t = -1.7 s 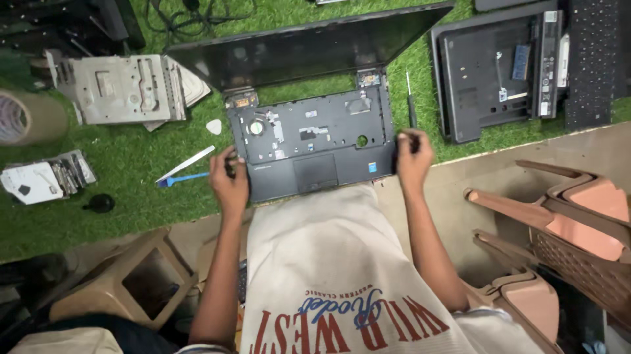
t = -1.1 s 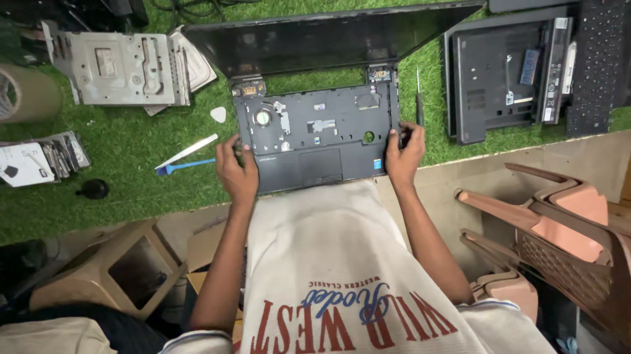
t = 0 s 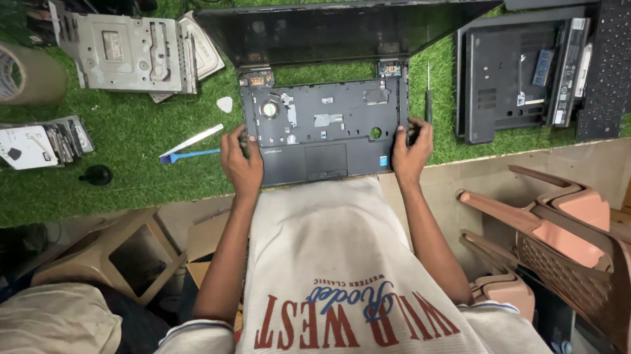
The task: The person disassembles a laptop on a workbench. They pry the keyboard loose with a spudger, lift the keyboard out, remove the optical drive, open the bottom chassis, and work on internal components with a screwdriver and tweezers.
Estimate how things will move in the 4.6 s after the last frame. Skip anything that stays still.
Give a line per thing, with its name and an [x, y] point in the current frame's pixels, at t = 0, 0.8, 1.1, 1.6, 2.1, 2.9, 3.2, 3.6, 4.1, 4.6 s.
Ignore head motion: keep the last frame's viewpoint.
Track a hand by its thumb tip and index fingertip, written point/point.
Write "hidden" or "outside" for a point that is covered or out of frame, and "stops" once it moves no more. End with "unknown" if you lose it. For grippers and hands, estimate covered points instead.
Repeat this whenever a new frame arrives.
silver tweezers: [192, 141] [192, 141] [192, 141] [192, 141] [192, 141] [192, 141] [192, 141] [192, 141] [199, 139] [176, 143]
left hand: [251, 138]/[244, 126] [261, 171]/[254, 164] [268, 177]/[256, 161] [280, 180]/[262, 151] [282, 176]/[264, 148] [281, 173]/[264, 151] [282, 174]/[265, 152] [259, 187]/[250, 159] [209, 144]/[202, 131] [179, 155]/[170, 148]
right hand: [403, 129]/[411, 120] [396, 134]/[412, 134] [381, 148]/[396, 130] [323, 178]/[314, 151] [324, 174]/[313, 156] [293, 180]/[283, 162] [300, 178]/[288, 167] [302, 176]/[288, 168] [355, 149]/[354, 143] [462, 139]/[467, 135]

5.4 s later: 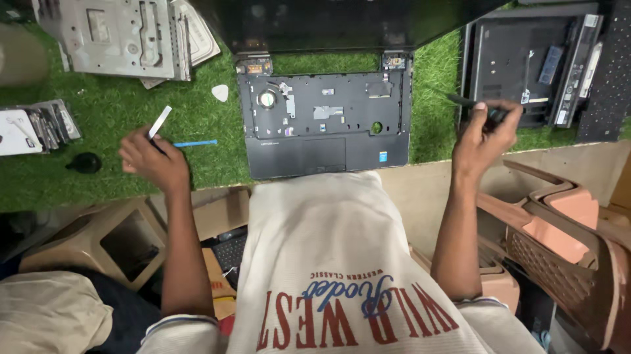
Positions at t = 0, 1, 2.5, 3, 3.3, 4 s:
black-handled screwdriver: [465, 102] [284, 124] hidden hidden hidden hidden
left hand: [158, 137]/[146, 126] [171, 130]/[158, 119] [171, 130]/[158, 118] [167, 129]/[153, 117] stops
right hand: [483, 105]/[489, 106] [298, 123]/[302, 111] [266, 133]/[250, 117] [263, 130]/[248, 121] [256, 145]/[238, 128] [257, 124]/[258, 113]

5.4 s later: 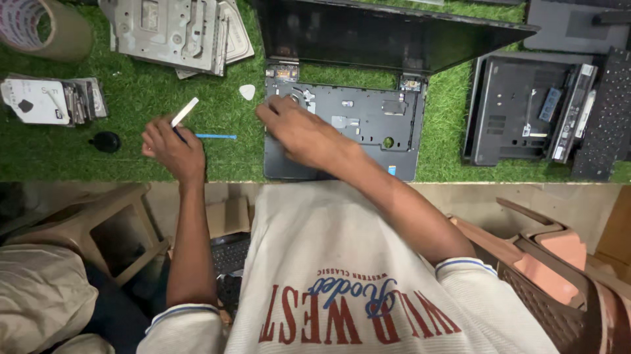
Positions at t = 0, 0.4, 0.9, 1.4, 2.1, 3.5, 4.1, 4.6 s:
black-handled screwdriver: hidden hidden hidden [287, 120] hidden hidden hidden [313, 103]
left hand: [181, 124]/[171, 111] [188, 119]/[173, 106] [189, 116]/[170, 103] [187, 115]/[170, 104] [196, 127]/[180, 117] [254, 132]/[251, 118] [250, 128]/[247, 113] [268, 124]/[262, 107]
right hand: [281, 132]/[258, 113] [288, 133]/[267, 104] [290, 140]/[271, 111] [280, 131]/[287, 105] [299, 134]/[288, 119] [275, 134]/[276, 110] [291, 129]/[275, 115] [315, 84]/[315, 71]

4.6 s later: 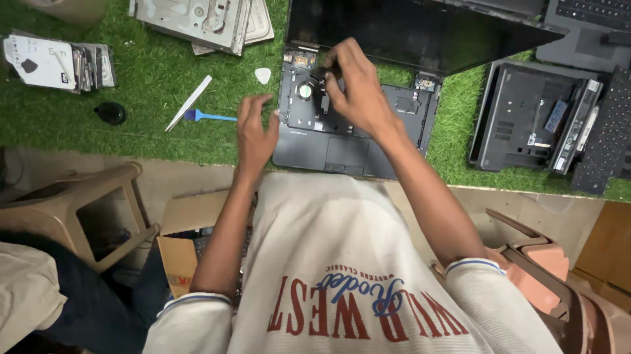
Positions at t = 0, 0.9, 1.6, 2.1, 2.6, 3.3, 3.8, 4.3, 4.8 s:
black-handled screwdriver: [325, 94] [289, 93] hidden hidden hidden hidden hidden hidden [359, 68]
left hand: [274, 113]/[270, 96] [284, 111]/[277, 91] [282, 111]/[274, 90] [279, 104]/[269, 85] [272, 100]/[264, 83] [277, 100]/[268, 82] stops
right hand: [328, 76]/[330, 61] [293, 58]/[285, 38] [286, 73]/[264, 43] [284, 71]/[262, 42] [268, 65]/[276, 40] [281, 60]/[273, 29] [283, 52]/[282, 31] [301, 51]/[294, 30] [354, 65]/[361, 50]

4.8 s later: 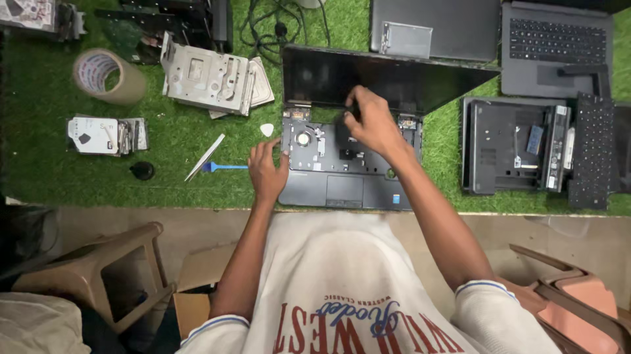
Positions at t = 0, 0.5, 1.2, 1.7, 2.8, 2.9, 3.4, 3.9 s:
black-handled screwdriver: [351, 118] [345, 120] [332, 116] [322, 122] hidden hidden hidden hidden
left hand: [285, 155]/[279, 139] [285, 158]/[278, 142] [285, 158]/[279, 143] [284, 157]/[278, 142] [321, 129]/[318, 114] [322, 121]/[321, 112] [318, 119]/[318, 113] [317, 120]/[317, 113]
right hand: [347, 115]/[352, 104] [339, 119]/[344, 107] [332, 120]/[335, 106] [322, 124]/[326, 103] [320, 105]/[331, 98] [318, 105]/[329, 99] [315, 105]/[324, 99] [316, 108]/[322, 101]

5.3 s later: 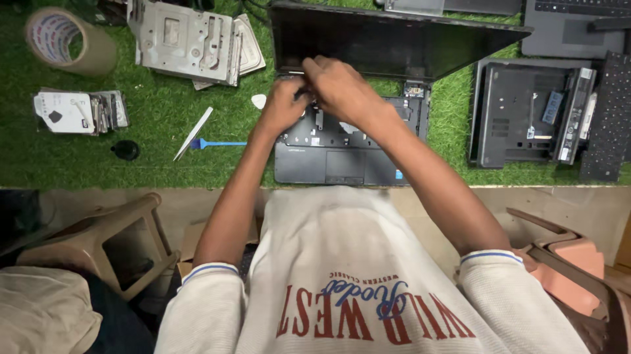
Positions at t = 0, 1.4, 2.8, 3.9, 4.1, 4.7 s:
black-handled screwdriver: hidden [349, 116] [413, 139] [450, 143] [471, 152] [438, 141]
left hand: [314, 92]/[314, 85] [283, 142]/[280, 125] [273, 145]/[271, 128] [272, 144]/[268, 128] [270, 141]/[268, 124] [322, 190]/[350, 159]
right hand: [314, 88]/[312, 74] [362, 129]/[368, 119] [426, 154]/[435, 148] [455, 153]/[466, 151] [469, 166]/[481, 170] [372, 192]/[385, 150]

